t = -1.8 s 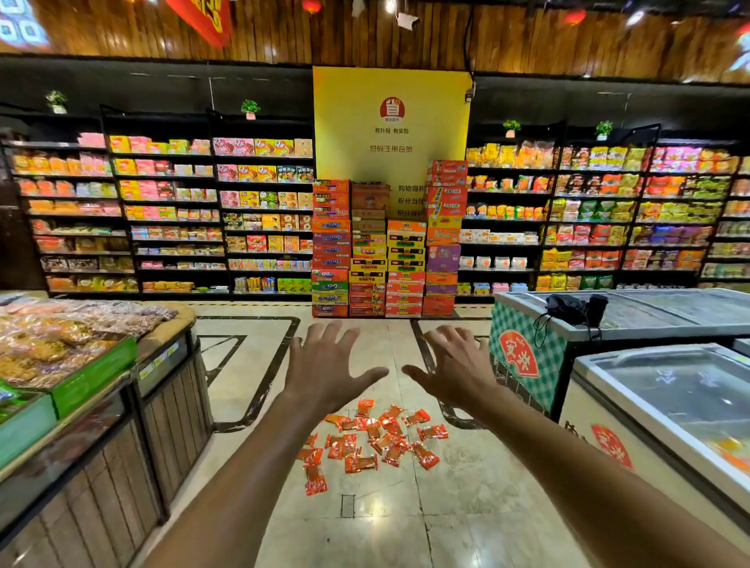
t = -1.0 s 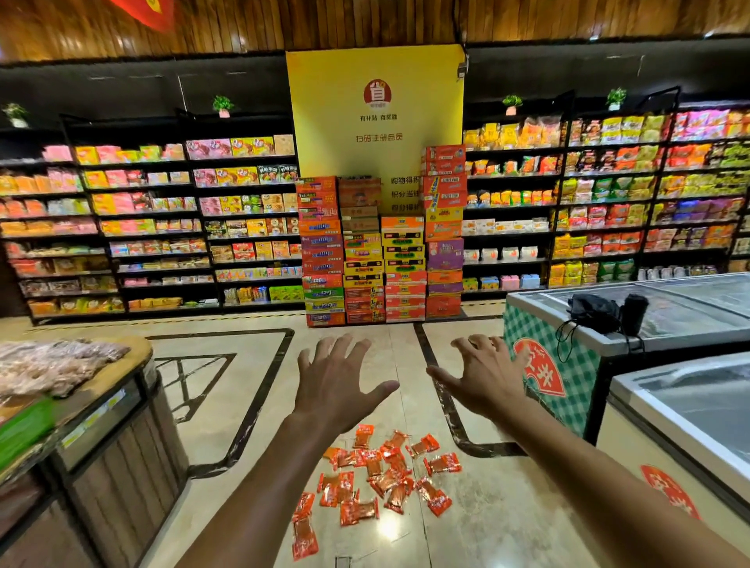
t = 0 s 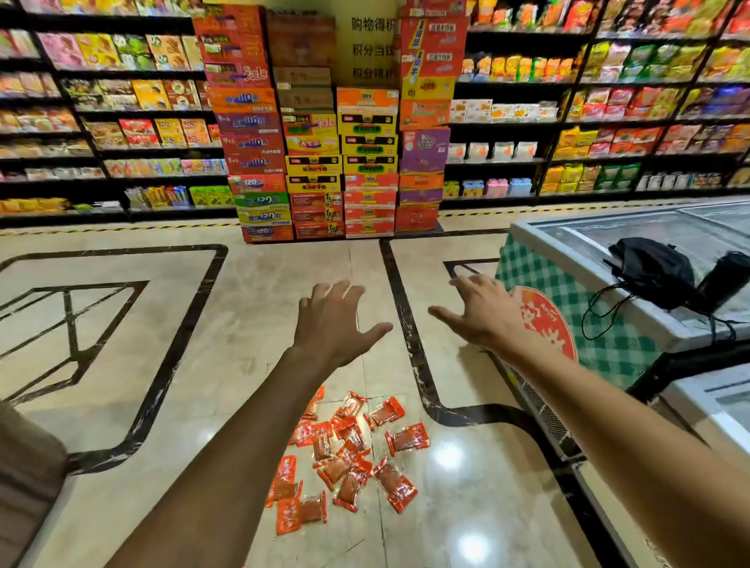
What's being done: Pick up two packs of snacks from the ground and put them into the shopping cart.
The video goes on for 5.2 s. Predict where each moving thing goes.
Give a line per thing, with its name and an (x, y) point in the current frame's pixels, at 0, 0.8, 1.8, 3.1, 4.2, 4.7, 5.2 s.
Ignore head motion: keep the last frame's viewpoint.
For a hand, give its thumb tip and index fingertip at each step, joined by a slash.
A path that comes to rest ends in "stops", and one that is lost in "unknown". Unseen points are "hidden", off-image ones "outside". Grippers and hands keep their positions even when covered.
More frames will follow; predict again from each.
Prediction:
orange snack packet: (407, 439) (407, 439) (415, 448) (610, 371) hidden hidden hidden
orange snack packet: (395, 484) (395, 484) (402, 459) (494, 301) hidden hidden outside
left hand: (390, 324)/(361, 288) (396, 442)/(392, 431) (396, 461)/(397, 452) (510, 305)/(515, 292) unknown
right hand: (426, 307)/(451, 283) (416, 429)/(415, 416) (409, 447)/(415, 443) (615, 358)/(632, 363) unknown

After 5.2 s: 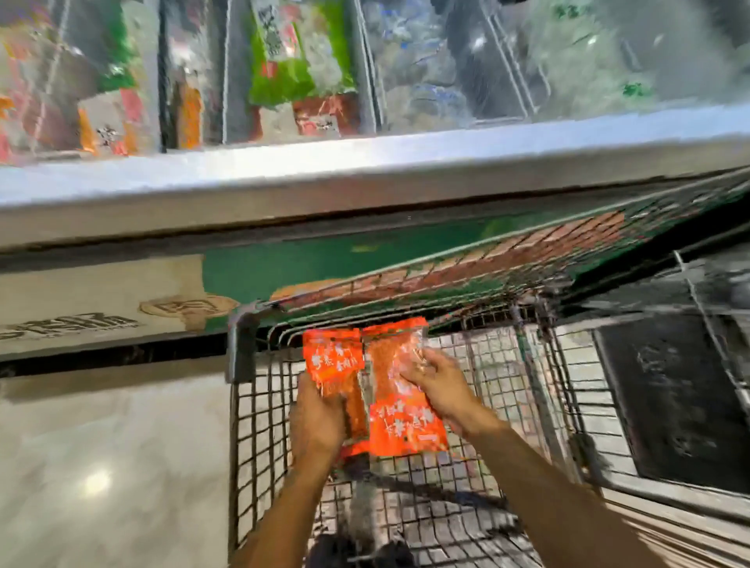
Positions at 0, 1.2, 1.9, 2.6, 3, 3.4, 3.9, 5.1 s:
orange snack packet: (401, 386) (367, 396) stops
orange snack packet: (340, 386) (328, 371) stops
left hand: (339, 391)/(326, 382) (361, 356)/(318, 322) unknown
right hand: (401, 370)/(405, 352) (392, 341)/(414, 315) unknown

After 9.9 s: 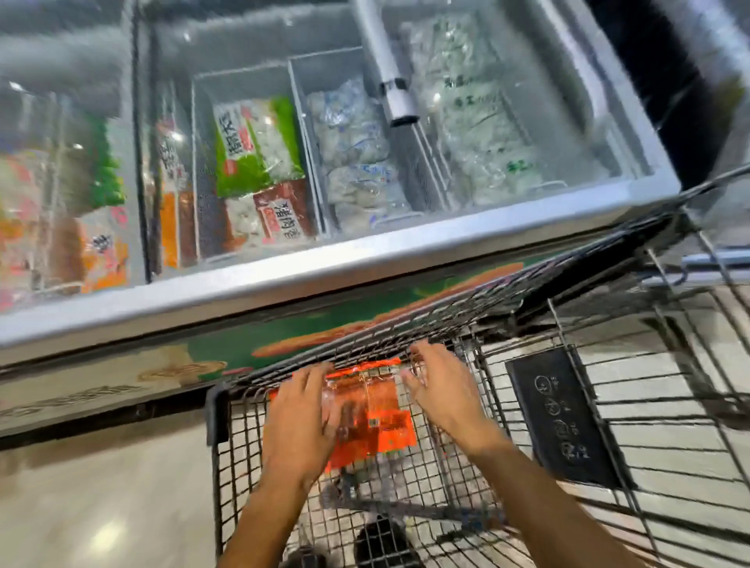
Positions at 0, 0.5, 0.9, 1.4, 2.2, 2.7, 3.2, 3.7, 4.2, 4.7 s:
left hand: (342, 402)/(327, 365) outside unknown
right hand: (401, 368)/(410, 346) outside/(253, 407) unknown

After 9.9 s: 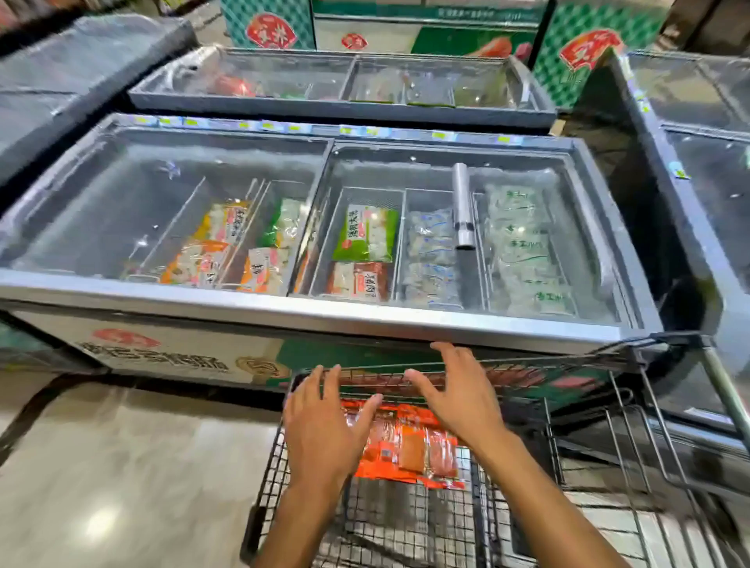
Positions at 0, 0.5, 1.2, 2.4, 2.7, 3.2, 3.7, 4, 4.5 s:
left hand: (375, 393)/(334, 366) outside unknown
right hand: (408, 366)/(435, 343) outside unknown

